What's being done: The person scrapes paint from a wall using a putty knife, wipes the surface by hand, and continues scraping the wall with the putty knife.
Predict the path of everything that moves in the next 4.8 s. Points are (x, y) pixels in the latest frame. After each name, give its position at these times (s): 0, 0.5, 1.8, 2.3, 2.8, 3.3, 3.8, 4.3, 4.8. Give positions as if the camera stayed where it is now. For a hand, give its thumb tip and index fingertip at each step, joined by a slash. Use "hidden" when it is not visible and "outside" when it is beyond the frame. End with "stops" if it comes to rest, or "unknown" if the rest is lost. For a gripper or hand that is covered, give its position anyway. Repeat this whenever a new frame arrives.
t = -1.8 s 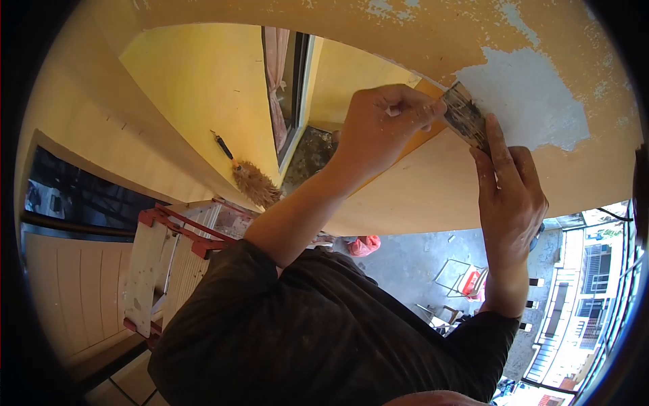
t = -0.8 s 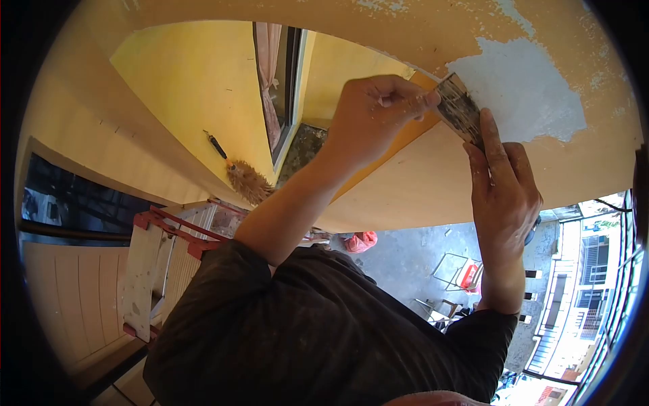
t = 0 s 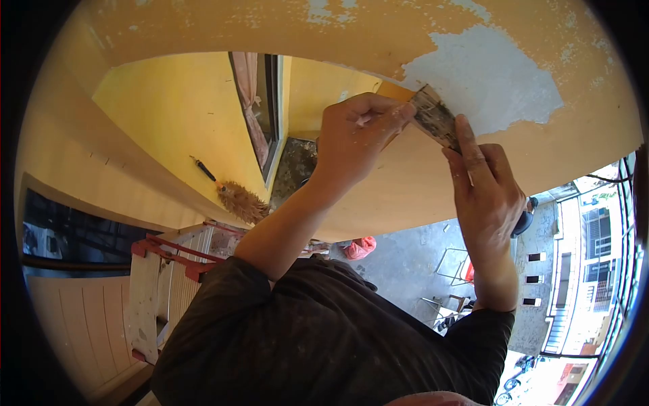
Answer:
wooden-handled putty knife: (451, 136) (448, 135) (443, 132) (392, 181) (368, 213) (393, 227) (439, 150) (447, 150) (441, 135)
left hand: (410, 111)/(404, 116) (405, 113)/(399, 116) (402, 108)/(396, 111) (346, 158)/(341, 163) (323, 166)/(325, 177) (350, 185)/(347, 193) (393, 122)/(392, 125) (394, 112)/(396, 118) (383, 102)/(384, 105)
right hand: (454, 156)/(461, 119) (452, 156)/(458, 117) (451, 155)/(461, 121) (400, 206)/(409, 172) (391, 254)/(395, 226) (409, 250)/(404, 239) (459, 188)/(465, 173) (469, 185)/(475, 171) (479, 173)/(476, 157)

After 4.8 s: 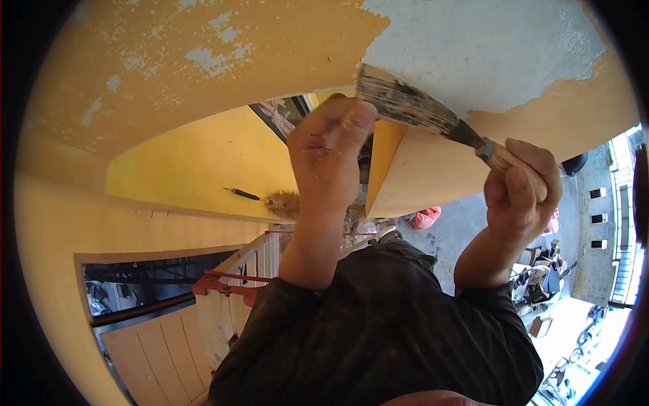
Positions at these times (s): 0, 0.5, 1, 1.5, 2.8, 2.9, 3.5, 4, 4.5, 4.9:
wooden-handled putty knife: (454, 128) (471, 138) (466, 146) (454, 144) (444, 146) (455, 148) (450, 147) (450, 153) (446, 147) (442, 135)
left hand: (363, 109)/(370, 109) (385, 118)/(390, 109) (363, 110)/(378, 108) (344, 114)/(369, 108) (328, 110)/(362, 106) (341, 109)/(375, 105) (342, 116)/(366, 93) (353, 116)/(373, 110) (344, 109)/(367, 109) (350, 107)/(371, 114)
right hand: (516, 166)/(509, 141) (581, 207)/(537, 219) (563, 205)/(524, 229) (553, 193)/(517, 214) (543, 202)/(505, 219) (545, 206)/(509, 224) (539, 202)/(502, 216) (540, 214)/(502, 224) (536, 199)/(500, 207) (542, 190)/(505, 195)

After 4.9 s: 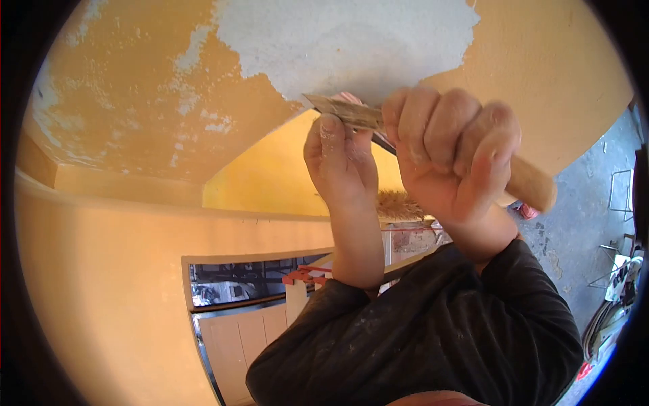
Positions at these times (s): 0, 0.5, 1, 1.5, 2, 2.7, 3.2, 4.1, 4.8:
wooden-handled putty knife: (377, 120) (374, 119) (373, 118) (376, 115) (370, 121) (358, 120) (366, 121) (358, 122) (360, 127)
left hand: (322, 119)/(343, 118) (317, 120)/(346, 123) (317, 120)/(336, 113) (315, 117)/(337, 126) (313, 118)/(336, 119) (306, 120)/(328, 108) (315, 118)/(335, 121) (310, 125)/(333, 116) (309, 121)/(335, 112)
right hand: (512, 148)/(471, 167) (502, 139)/(464, 165) (490, 135)/(457, 161) (502, 107)/(474, 148) (490, 140)/(455, 167) (473, 136)/(446, 166) (472, 140)/(465, 159) (470, 144)/(446, 170) (464, 161)/(440, 171)

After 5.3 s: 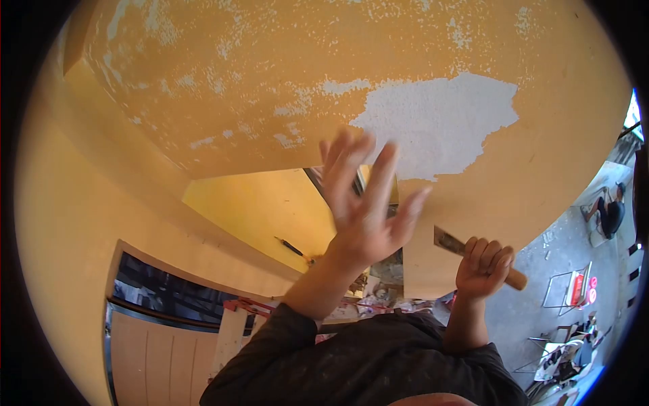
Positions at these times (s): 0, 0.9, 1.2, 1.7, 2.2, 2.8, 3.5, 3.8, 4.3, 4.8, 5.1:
wooden-handled putty knife: (460, 249) (442, 305) (447, 316) (453, 289) (416, 287) (418, 223) (398, 202) (392, 197) (389, 198) (393, 203) (388, 198)
left hand: (418, 186)/(392, 143) (486, 188)/(440, 119) (459, 256)/(441, 211) (406, 280)/(413, 268) (373, 263)/(384, 256) (368, 202)/(379, 193) (358, 179)/(362, 179) (356, 176)/(360, 172) (354, 176)/(357, 173) (361, 172)/(365, 167) (353, 170)/(358, 169)
right hand: (509, 257)/(495, 269) (471, 295)/(468, 308) (476, 308)/(469, 321) (487, 294)/(461, 280) (448, 309)/(438, 285) (421, 230)/(425, 215) (403, 215)/(406, 200) (400, 212)/(408, 199) (393, 213)/(401, 199) (400, 217)/(410, 206) (394, 213)/(402, 202)

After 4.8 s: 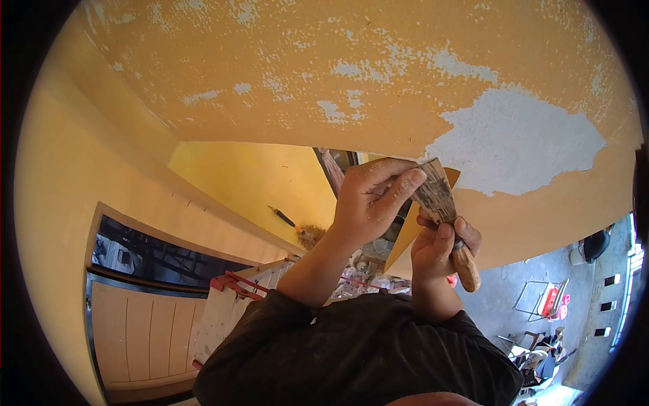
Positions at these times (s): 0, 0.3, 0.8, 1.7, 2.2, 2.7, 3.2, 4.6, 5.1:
wooden-handled putty knife: (445, 214) (440, 207) (452, 208) (450, 211) (450, 207) (453, 207) (457, 205) (464, 204) (475, 205)
left hand: (417, 170)/(418, 164) (406, 166)/(410, 163) (416, 172)/(417, 168) (410, 169)/(413, 167) (409, 162)/(415, 166) (411, 163)/(420, 166) (422, 174)/(422, 187) (433, 164)/(435, 184) (439, 161)/(443, 181)
right hand: (445, 228)/(462, 221) (438, 223)/(453, 214) (451, 221)/(465, 211) (450, 221)/(460, 211) (453, 217)/(464, 206) (453, 221)/(467, 209) (452, 219)/(473, 210) (458, 219)/(482, 210) (468, 211)/(489, 202)

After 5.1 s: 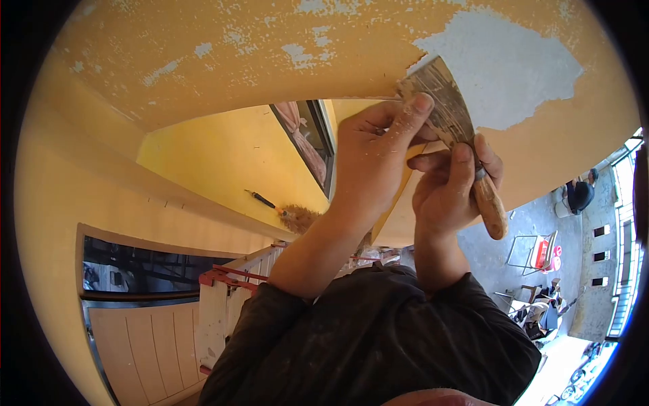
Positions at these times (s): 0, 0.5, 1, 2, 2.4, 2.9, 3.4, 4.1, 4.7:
wooden-handled putty knife: (461, 139) (471, 132) (468, 123) (465, 123) (468, 121) (466, 123) (460, 139) (444, 144) (449, 141)
left hand: (417, 97)/(424, 119) (426, 96)/(436, 116) (420, 88)/(431, 116) (419, 94)/(431, 117) (421, 99)/(433, 121) (417, 92)/(427, 120) (417, 110)/(427, 139) (405, 117)/(411, 141) (411, 120)/(420, 144)
right hand: (455, 148)/(476, 135) (474, 143)/(487, 125) (467, 131)/(482, 115) (466, 135)/(477, 124) (467, 128)/(478, 117) (463, 129)/(474, 117) (463, 151)/(475, 139) (445, 151)/(461, 141) (453, 148)/(467, 135)

